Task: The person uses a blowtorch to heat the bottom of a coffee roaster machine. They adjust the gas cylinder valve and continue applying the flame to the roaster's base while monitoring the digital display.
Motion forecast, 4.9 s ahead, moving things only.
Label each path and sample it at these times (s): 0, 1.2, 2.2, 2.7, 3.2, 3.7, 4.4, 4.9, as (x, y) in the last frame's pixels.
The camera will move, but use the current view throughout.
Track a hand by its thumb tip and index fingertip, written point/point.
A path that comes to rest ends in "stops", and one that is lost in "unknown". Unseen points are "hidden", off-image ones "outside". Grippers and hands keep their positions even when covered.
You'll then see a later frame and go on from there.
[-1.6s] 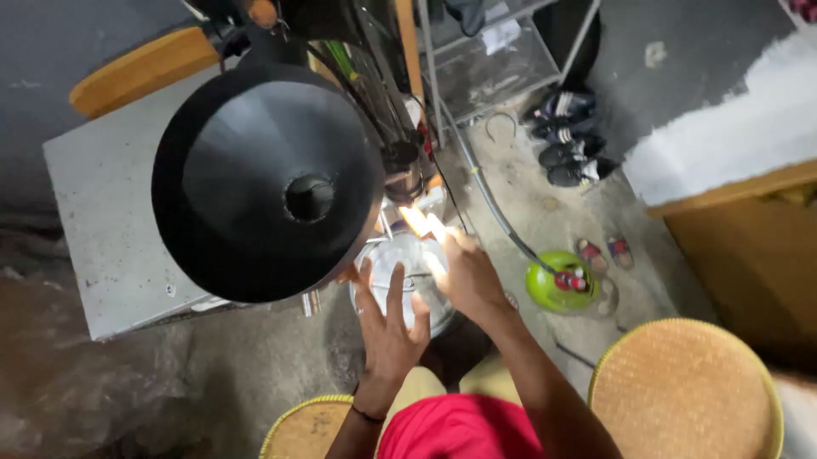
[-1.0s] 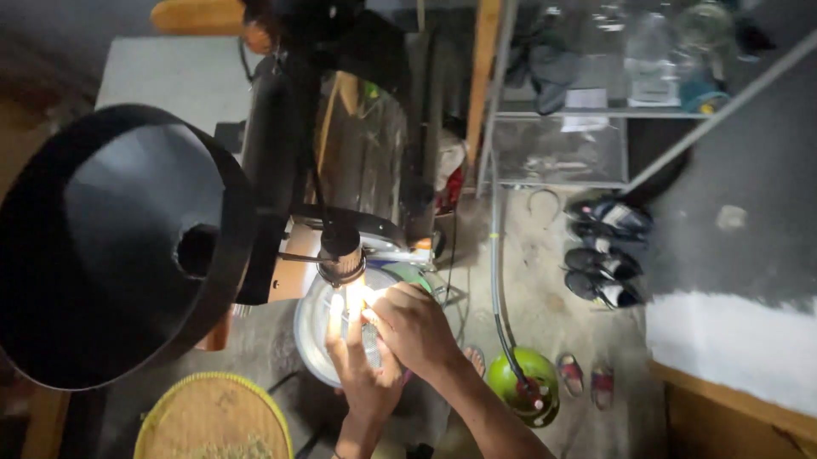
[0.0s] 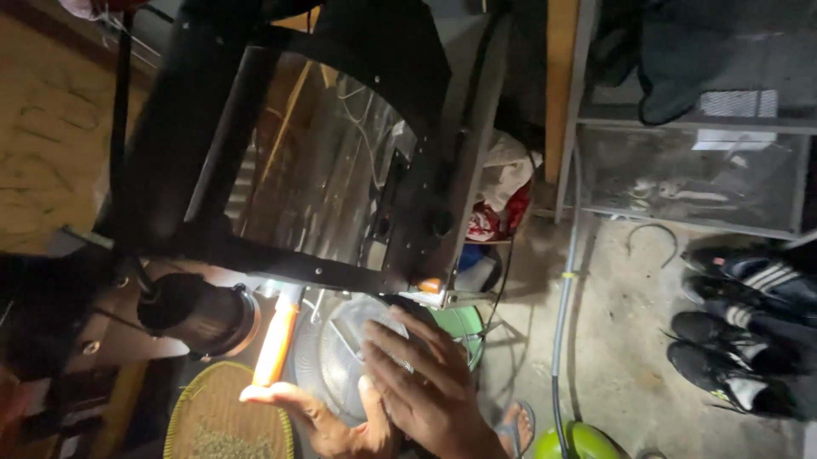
wooden-handled metal sampling scoop: (277, 337) (277, 337) (277, 337) (277, 337) (277, 337) (289, 344) (268, 351) (264, 358)
left hand: (360, 384)/(277, 391) (506, 373)/(499, 329) (523, 387)/(522, 385) outside/(336, 435) (85, 443)/(58, 435) outside outside outside
right hand: (370, 369)/(367, 348) (554, 341)/(567, 321) (611, 379)/(601, 386) (405, 416)/(415, 417) (251, 388)/(277, 388) (277, 373)/(286, 385) (256, 381)/(278, 399) (226, 410)/(247, 389)

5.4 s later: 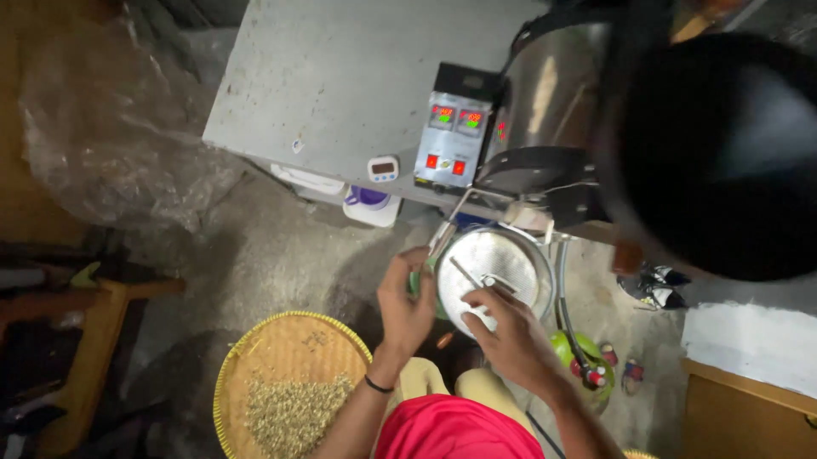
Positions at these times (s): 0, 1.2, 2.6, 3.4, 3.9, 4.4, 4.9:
small white digital timer: (383, 167) (377, 164) (465, 72) stops
left hand: (423, 271)/(430, 260) (364, 174)/(362, 157) (445, 88)/(448, 57) (435, 131)/(442, 104) (465, 243)/(469, 213) (550, 315)/(573, 291) (584, 311)/(646, 290)
right hand: (464, 317)/(461, 305) (390, 180)/(396, 159) (471, 99)/(486, 72) (457, 120)/(461, 99) (539, 265)/(545, 249) (639, 279)/(654, 274) (627, 274)/(633, 273)

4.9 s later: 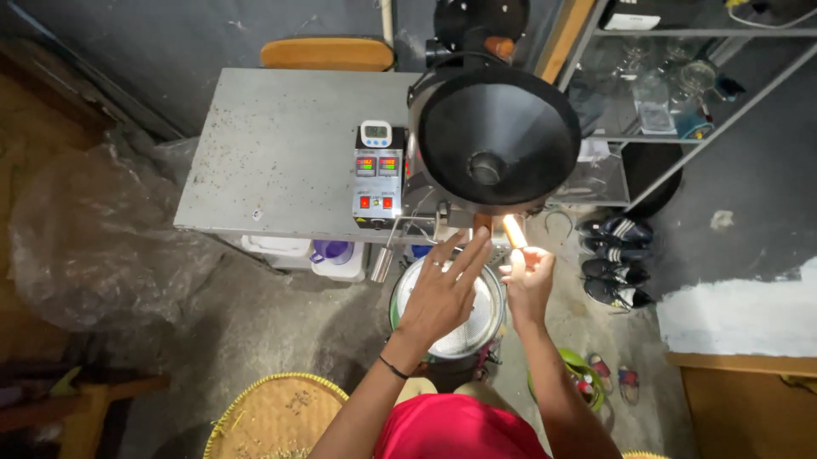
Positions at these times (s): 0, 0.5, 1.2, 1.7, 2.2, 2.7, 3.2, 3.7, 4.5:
wooden-handled metal sampling scoop: (514, 232) (514, 234) (513, 231) (516, 236) (516, 236) (521, 248) (522, 257) (520, 258) (512, 236)
right hand: (517, 253)/(524, 252) (526, 237)/(515, 251) (537, 239)/(505, 246) (517, 240)/(518, 255) (509, 243)/(525, 238) (513, 264)/(530, 262) (519, 280)/(535, 275) (519, 284)/(536, 275) (520, 240)/(513, 242)

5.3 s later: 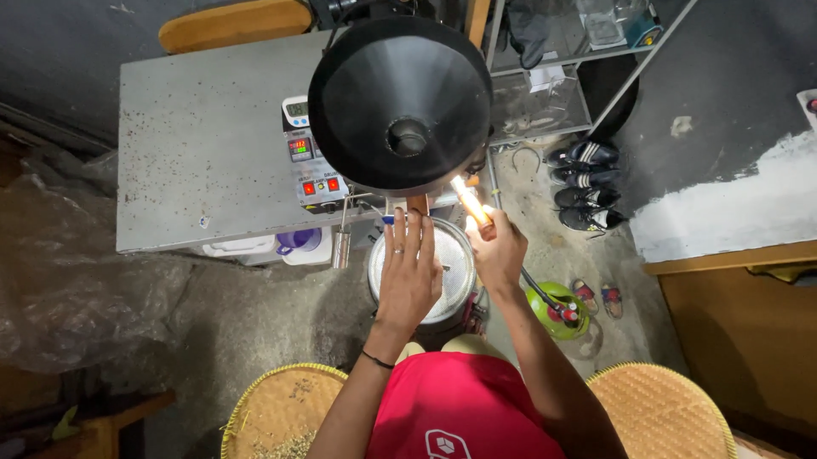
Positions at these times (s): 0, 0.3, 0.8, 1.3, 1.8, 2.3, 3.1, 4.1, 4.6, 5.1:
right hand: (468, 224)/(482, 214) (473, 237)/(489, 224) (479, 242)/(493, 229) (481, 242)/(494, 227) (472, 209)/(470, 211) (458, 196)/(468, 201) (475, 242)/(491, 232) (466, 216)/(477, 208) (466, 186)/(462, 203) (469, 226)/(482, 219)

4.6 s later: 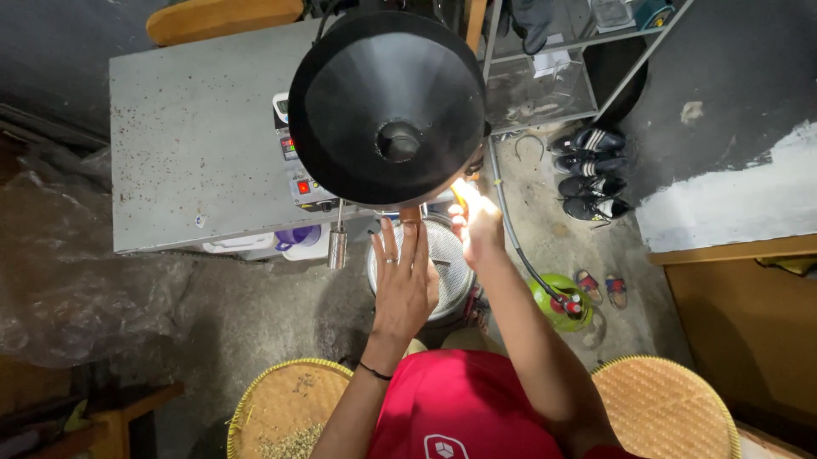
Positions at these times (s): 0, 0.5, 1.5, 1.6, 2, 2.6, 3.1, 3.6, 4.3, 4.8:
wooden-handled metal sampling scoop: (461, 194) (472, 210) (472, 221) (472, 221) (472, 212) (461, 196) (467, 201) (474, 217) (472, 219) (466, 201)
right hand: (462, 184)/(459, 201) (466, 226)/(479, 219) (473, 246)/(485, 234) (472, 246)/(485, 235) (469, 234)/(482, 225) (473, 191)/(457, 198) (460, 213)/(473, 210) (471, 240)/(487, 231) (472, 243)/(485, 232) (461, 215)/(475, 213)

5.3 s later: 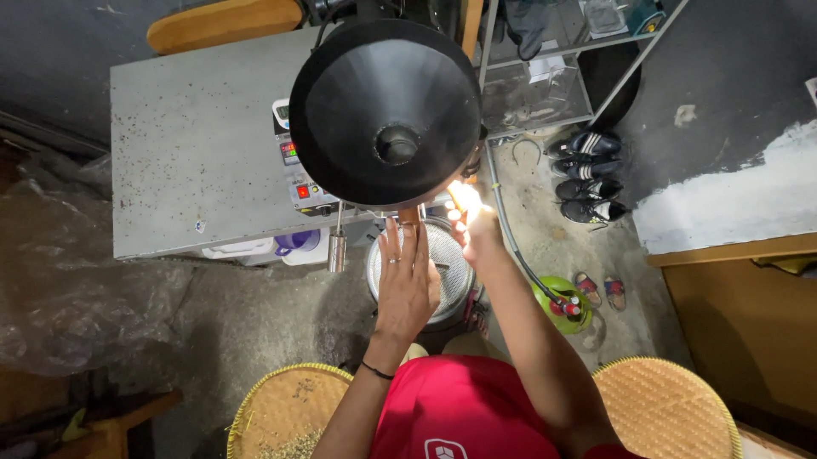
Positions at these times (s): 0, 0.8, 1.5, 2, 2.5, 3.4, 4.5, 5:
wooden-handled metal sampling scoop: (460, 195) (471, 215) (470, 219) (467, 203) (460, 197) (471, 214) (471, 220) (460, 198)
right hand: (458, 184)/(454, 202) (465, 240)/(480, 231) (467, 244)/(482, 234) (461, 226)/(475, 219) (466, 186)/(456, 202) (465, 237)/(480, 229) (471, 244)/(485, 236) (465, 193)/(465, 210)

